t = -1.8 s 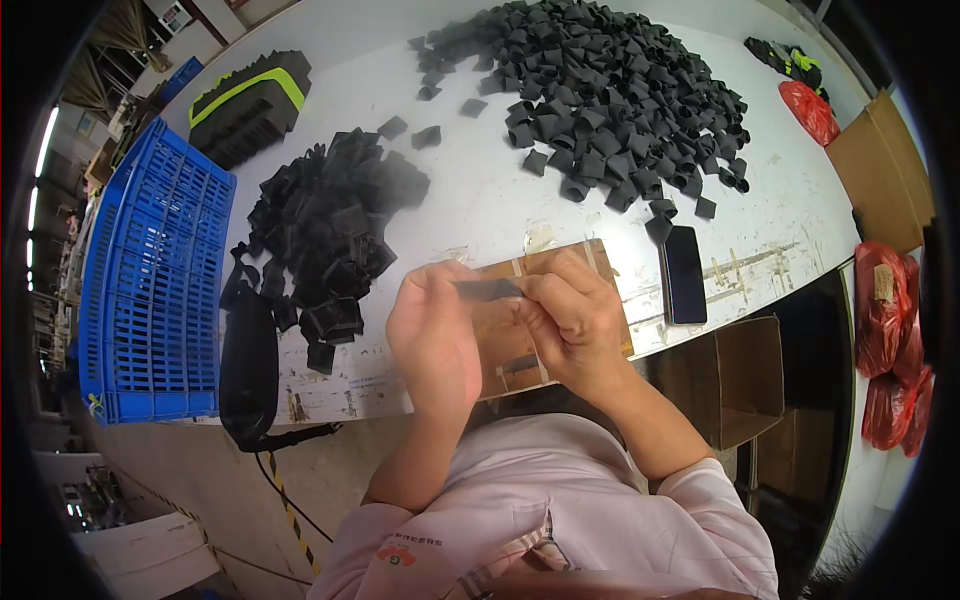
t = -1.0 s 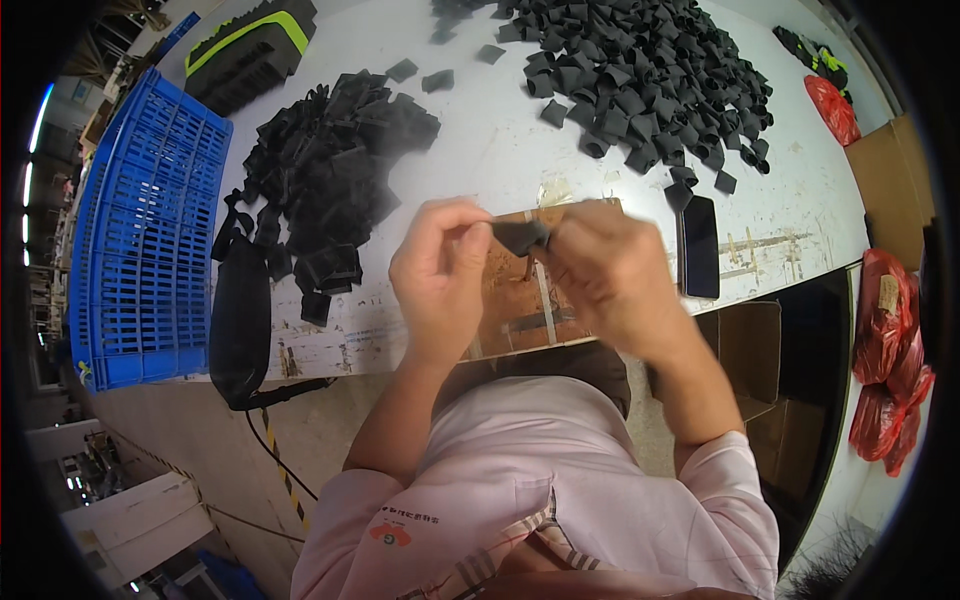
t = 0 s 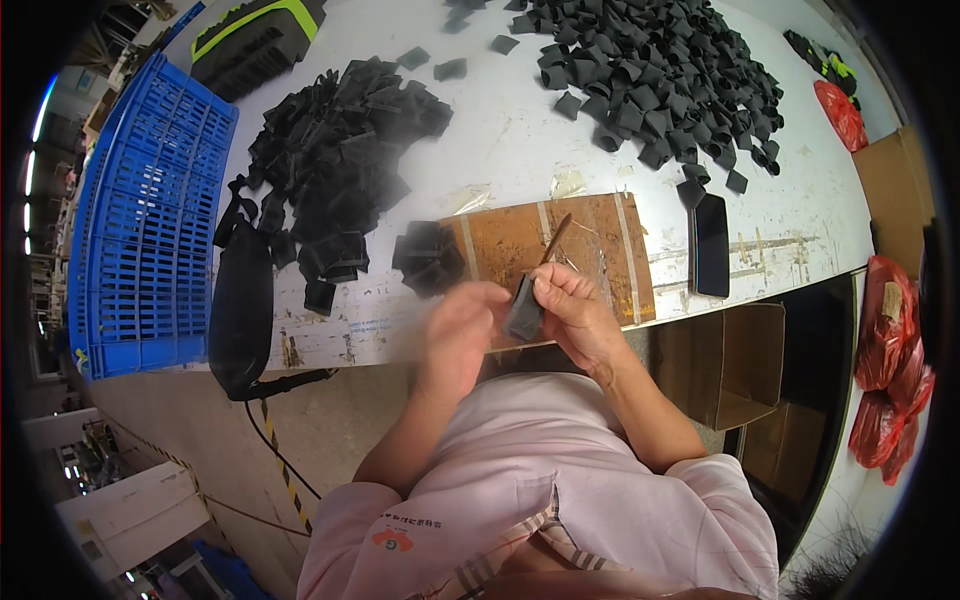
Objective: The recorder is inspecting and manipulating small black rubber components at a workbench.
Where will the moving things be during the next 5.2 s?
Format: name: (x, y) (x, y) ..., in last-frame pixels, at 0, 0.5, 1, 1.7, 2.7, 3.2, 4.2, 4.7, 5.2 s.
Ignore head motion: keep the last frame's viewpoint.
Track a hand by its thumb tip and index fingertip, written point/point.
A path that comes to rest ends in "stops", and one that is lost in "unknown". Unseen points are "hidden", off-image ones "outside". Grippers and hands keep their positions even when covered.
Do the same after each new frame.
small black rubber sleeve: (525, 309) (523, 324) (518, 283) (547, 271) (551, 227) (557, 222) (544, 225) (552, 228) (557, 216)
left hand: (487, 312)/(494, 295) (510, 312)/(511, 310) (498, 290)/(501, 286) (509, 258)/(515, 230) (525, 217)/(513, 172) (531, 219)/(543, 206) (509, 207)/(523, 190) (543, 220)/(549, 208) (536, 230)/(548, 238)
right hand: (540, 278)/(533, 288) (530, 301)/(540, 293) (529, 301)/(531, 286) (576, 248)/(569, 280) (570, 207)/(565, 225) (559, 242)/(567, 228) (561, 242)/(573, 234) (559, 242)/(578, 245) (574, 230)/(584, 234)

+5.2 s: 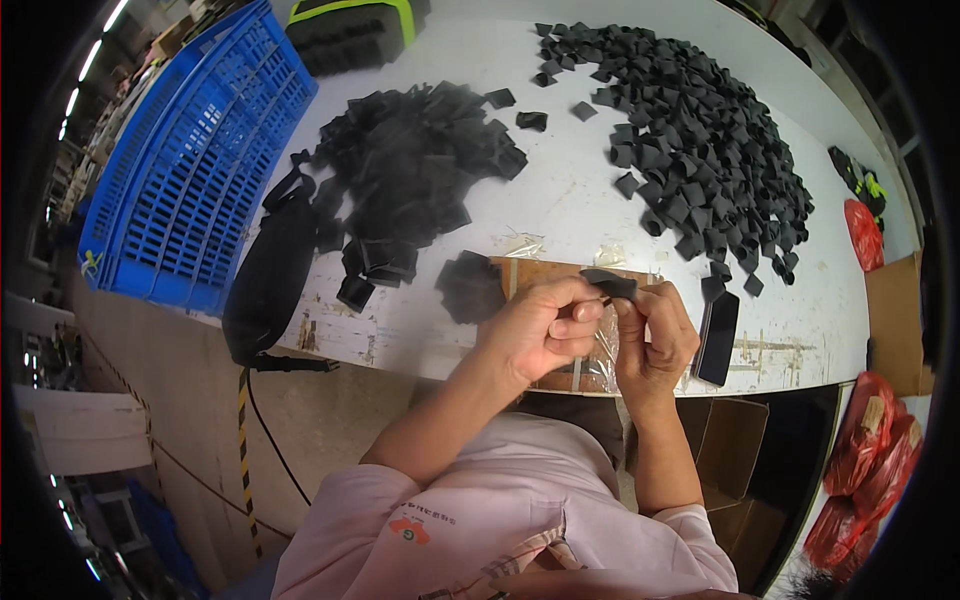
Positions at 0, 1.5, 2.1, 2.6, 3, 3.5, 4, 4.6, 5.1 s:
small black rubber sleeve: hidden (523, 333) (591, 361) (578, 311) (584, 335) (601, 303) (591, 304) (594, 277) (603, 285)
left hand: (589, 291)/(598, 300) (511, 305)/(509, 304) (572, 354)/(582, 346) (563, 326)/(567, 321) (554, 322)/(561, 301) (575, 285)/(590, 266) (565, 288)/(580, 266) (561, 253)/(575, 249) (594, 274)/(598, 257)
right hand: (622, 299)/(630, 304) (546, 363)/(562, 349) (602, 342)/(592, 350) (586, 343)/(591, 331) (604, 344)/(603, 344) (621, 277)/(615, 307) (617, 278)/(608, 306) (599, 309)/(628, 287) (619, 307)/(625, 302)

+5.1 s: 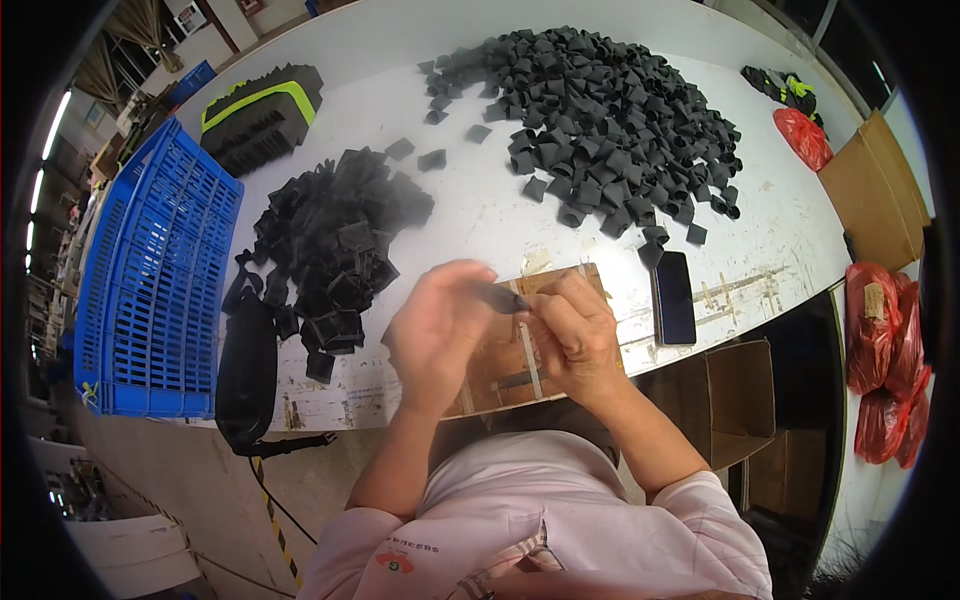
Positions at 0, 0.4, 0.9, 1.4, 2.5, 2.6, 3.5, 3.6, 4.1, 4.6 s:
small black rubber sleeve: hidden hidden hidden hidden (485, 341) (490, 346) (492, 344) (497, 347) (507, 350) (516, 333)
left hand: (482, 293)/(485, 276) (506, 299)/(504, 290) (503, 309)/(499, 300) (510, 304)/(509, 288) (446, 338)/(448, 336) (460, 347)/(464, 347) (495, 361)/(492, 358) (489, 349)/(486, 344) (493, 364)/(488, 343) (485, 333)/(483, 306)
right hand: (533, 312)/(533, 307) (546, 319)/(559, 314) (517, 320)/(529, 317) (522, 313)/(526, 299) (490, 370)/(508, 372) (497, 373)/(509, 369) (510, 354)/(508, 346) (511, 356)/(508, 343) (518, 346)/(520, 344) (534, 313)/(532, 338)

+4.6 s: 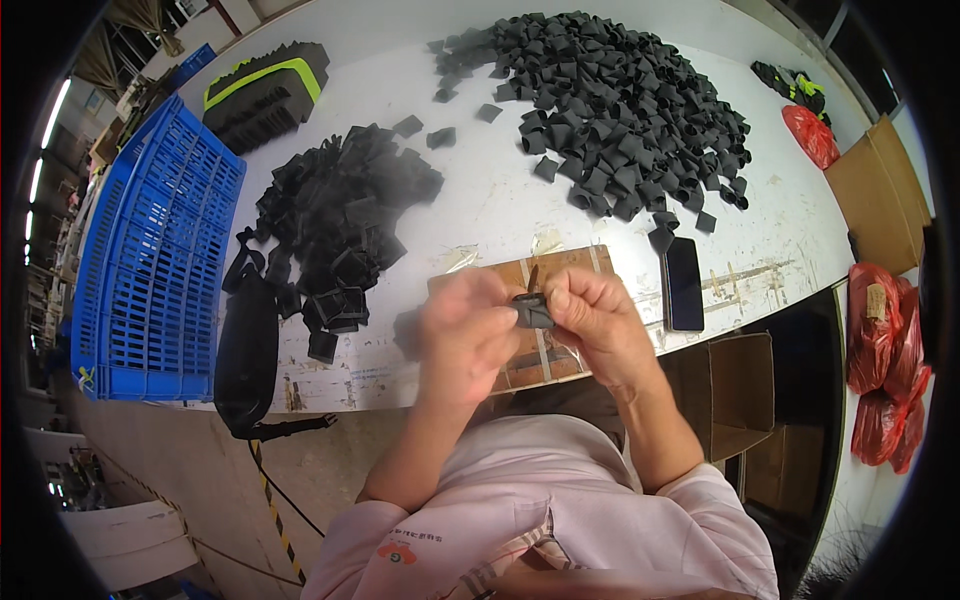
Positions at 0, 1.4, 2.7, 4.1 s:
small black rubber sleeve: (533, 310) (518, 281) hidden hidden
small black rubber sleeve: hidden hidden (433, 307) (494, 327)
left hand: (500, 310)/(499, 282) (495, 278)/(503, 254) (424, 319)/(430, 311) (488, 335)/(490, 324)
right hand: (553, 289)/(550, 316) (541, 298)/(545, 288) (442, 354)/(456, 336) (503, 333)/(508, 328)

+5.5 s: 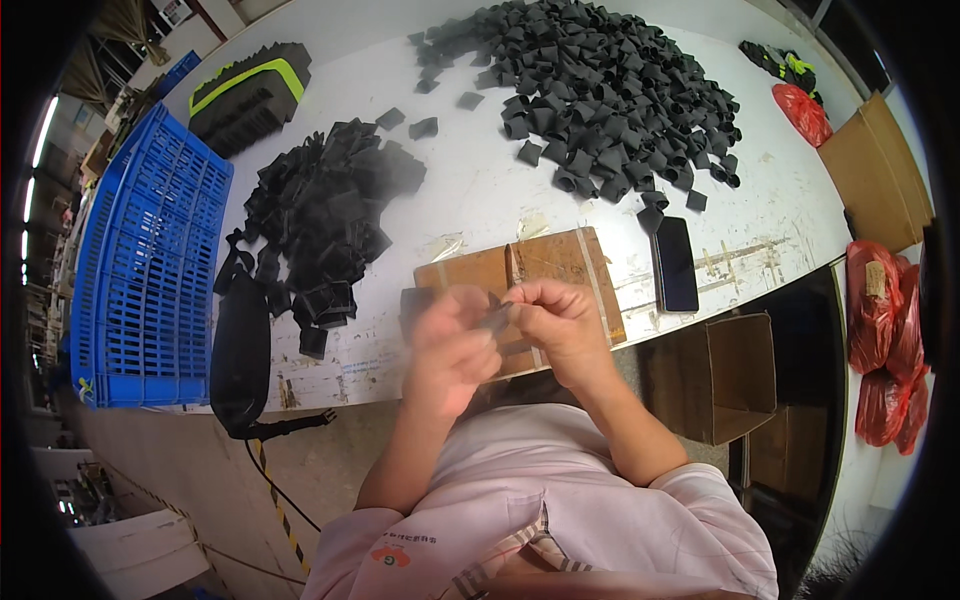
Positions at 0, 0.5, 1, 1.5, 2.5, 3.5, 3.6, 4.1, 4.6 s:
small black rubber sleeve: (499, 318) (499, 283) (507, 265) (500, 267) (520, 250) (488, 265) (496, 265) stops
left hand: (482, 333)/(481, 304) (466, 279)/(475, 245) (481, 259)/(482, 231) (486, 263)/(490, 242) (483, 270)/(479, 258) (462, 270)/(460, 260) (473, 272)/(471, 260) (484, 268)/(482, 255) (484, 259)/(484, 256)
right hand: (512, 305)/(511, 302) (514, 252)/(527, 278) (509, 248)/(522, 269) (506, 242)/(512, 272) (510, 294)/(528, 223) (513, 277)/(523, 266) stops

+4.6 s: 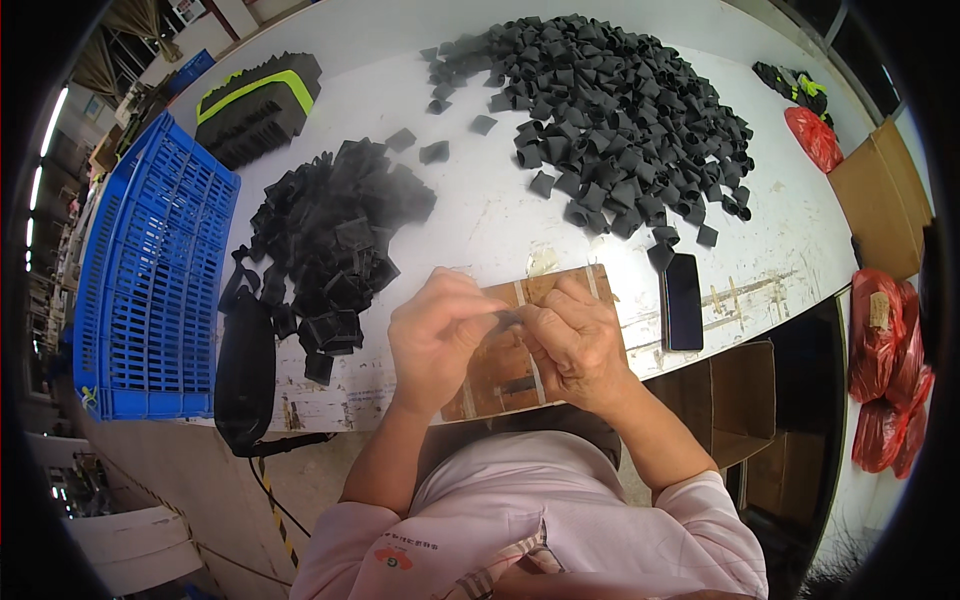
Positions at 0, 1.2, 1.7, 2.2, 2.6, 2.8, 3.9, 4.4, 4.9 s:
small black rubber sleeve: (509, 318) (529, 368) (519, 379) (514, 391) hidden hidden hidden hidden hidden
small black rubber sleeve: hidden hidden hidden hidden (439, 340) (438, 338) (490, 394) (502, 368) (524, 364)
left hand: (496, 312)/(496, 308) (491, 370)/(500, 361) (502, 394)/(501, 373) (499, 399)/(492, 373) (426, 344)/(417, 326) (433, 342)/(415, 324) (478, 387)/(480, 386) (481, 364)/(478, 362) (503, 360)/(499, 344)
right hand: (524, 330)/(530, 321) (548, 359)/(533, 366) (529, 386)/(526, 374) (524, 399)/(522, 394) (686, 186)/(657, 208) (545, 353)/(543, 364) (496, 364)/(513, 352) (513, 369)/(512, 359) (540, 352)/(535, 365)

